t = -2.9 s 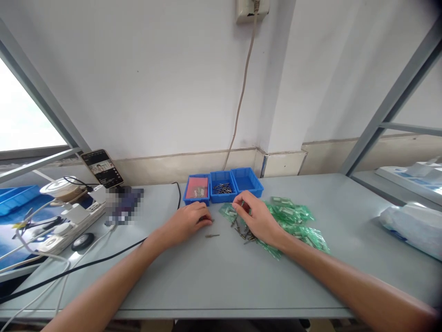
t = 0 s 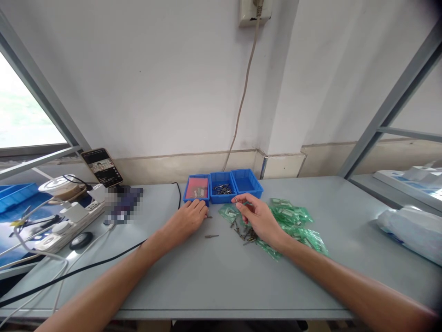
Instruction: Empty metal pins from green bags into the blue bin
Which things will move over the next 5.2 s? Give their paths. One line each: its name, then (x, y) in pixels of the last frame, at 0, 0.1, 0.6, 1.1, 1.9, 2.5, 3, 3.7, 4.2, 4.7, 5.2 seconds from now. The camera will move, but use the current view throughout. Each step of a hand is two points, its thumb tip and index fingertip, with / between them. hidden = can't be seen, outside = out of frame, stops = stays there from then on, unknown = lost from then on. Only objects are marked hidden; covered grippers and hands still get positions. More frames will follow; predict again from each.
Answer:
small metal pin: (209, 217) (210, 217) (211, 215) (212, 215) (213, 214) (215, 218) (216, 220) (215, 217) (216, 217) (218, 220) (222, 223)
left hand: (207, 214)/(205, 217) (208, 214)/(205, 217) (208, 214)/(208, 218) (209, 216)/(209, 219) (209, 214)/(209, 217) (211, 218)/(209, 219) (213, 218)/(211, 219) (211, 216)/(212, 217) (212, 215)/(209, 217) (214, 218)/(214, 219) (219, 223)/(219, 222)
right hand: (236, 201)/(234, 204) (236, 201)/(234, 204) (236, 202)/(233, 204) (235, 205)/(232, 207) (236, 204)/(236, 207) (236, 202)/(235, 206) (239, 197)/(238, 203) (236, 202)/(236, 205) (240, 196)/(247, 211) (236, 200)/(240, 209) (238, 195)/(242, 205)

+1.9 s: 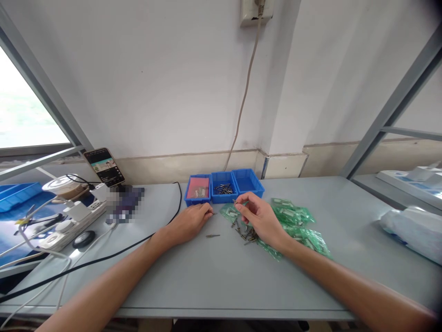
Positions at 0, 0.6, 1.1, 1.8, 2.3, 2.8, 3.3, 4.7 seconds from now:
metal pin: (240, 204) (235, 201) (240, 196) (237, 199) (237, 198) (236, 196) (238, 196) (226, 219)
small metal pin: (214, 214) (216, 218) (217, 220) (217, 217) (217, 217) (219, 220) (223, 223) (222, 219)
left hand: (210, 214)/(210, 216) (212, 218)/(211, 219) (215, 217)/(212, 219) (212, 216)/(213, 217) (213, 215)/(210, 217) (215, 218)/(215, 219) (220, 222)/(220, 222) (220, 220)/(221, 219)
right hand: (237, 204)/(237, 207) (237, 202)/(236, 206) (241, 197)/(239, 203) (237, 202)/(237, 205) (241, 196)/(248, 211) (238, 199)/(242, 208) (239, 195)/(243, 205) (227, 220)/(229, 225)

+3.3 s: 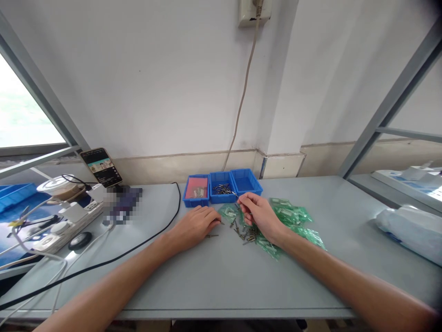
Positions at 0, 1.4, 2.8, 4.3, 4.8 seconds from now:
metal pin: (236, 196) (224, 219) (238, 199) stops
metal pin: (212, 235) (212, 235) (212, 235) (214, 257) (218, 296)
left hand: (219, 222)/(219, 222) (218, 220)/(220, 219) (216, 230)/(216, 230) (220, 251)/(224, 254) (218, 233)/(220, 235)
right hand: (238, 195)/(241, 205) (225, 220)/(227, 225) (239, 197)/(237, 196) stops

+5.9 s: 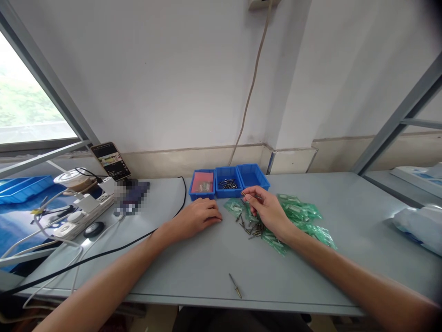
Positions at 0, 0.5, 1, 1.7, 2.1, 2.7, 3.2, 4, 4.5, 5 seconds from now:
metal pin: (235, 286) (235, 286) (235, 286) (235, 286) (235, 286) (235, 286) (235, 286) (229, 286) (226, 237) (242, 201)
left hand: (220, 220)/(220, 222) (220, 220)/(220, 221) (220, 220)/(220, 218) (221, 220)/(219, 219) (220, 219)/(219, 219) (221, 219)/(218, 219) (219, 216)/(217, 217) (212, 203)/(212, 203) (208, 194)/(206, 195) (212, 208)/(207, 210)
right hand: (245, 194)/(243, 195) (245, 194)/(243, 195) (245, 192)/(241, 195) (245, 192)/(240, 199) (241, 198)/(237, 196) (243, 189)/(247, 202) (242, 184)/(239, 179) (228, 295)/(229, 291) (230, 232)/(231, 239) (246, 197)/(242, 201)

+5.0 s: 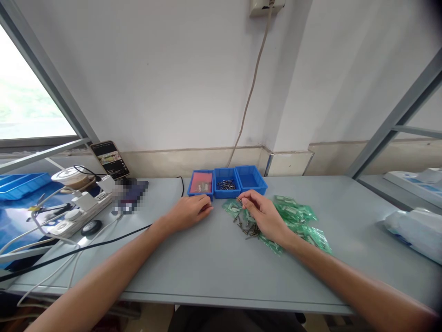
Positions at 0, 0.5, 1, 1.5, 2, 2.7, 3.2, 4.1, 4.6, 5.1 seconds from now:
left hand: (210, 208)/(206, 210) (227, 220)/(221, 222) (216, 219)/(211, 219) (224, 218)/(218, 216) (221, 216)/(215, 214) (223, 217)/(218, 215) (217, 215)/(216, 215) (217, 214)/(216, 214) (216, 214)/(213, 214) (217, 214)/(211, 215)

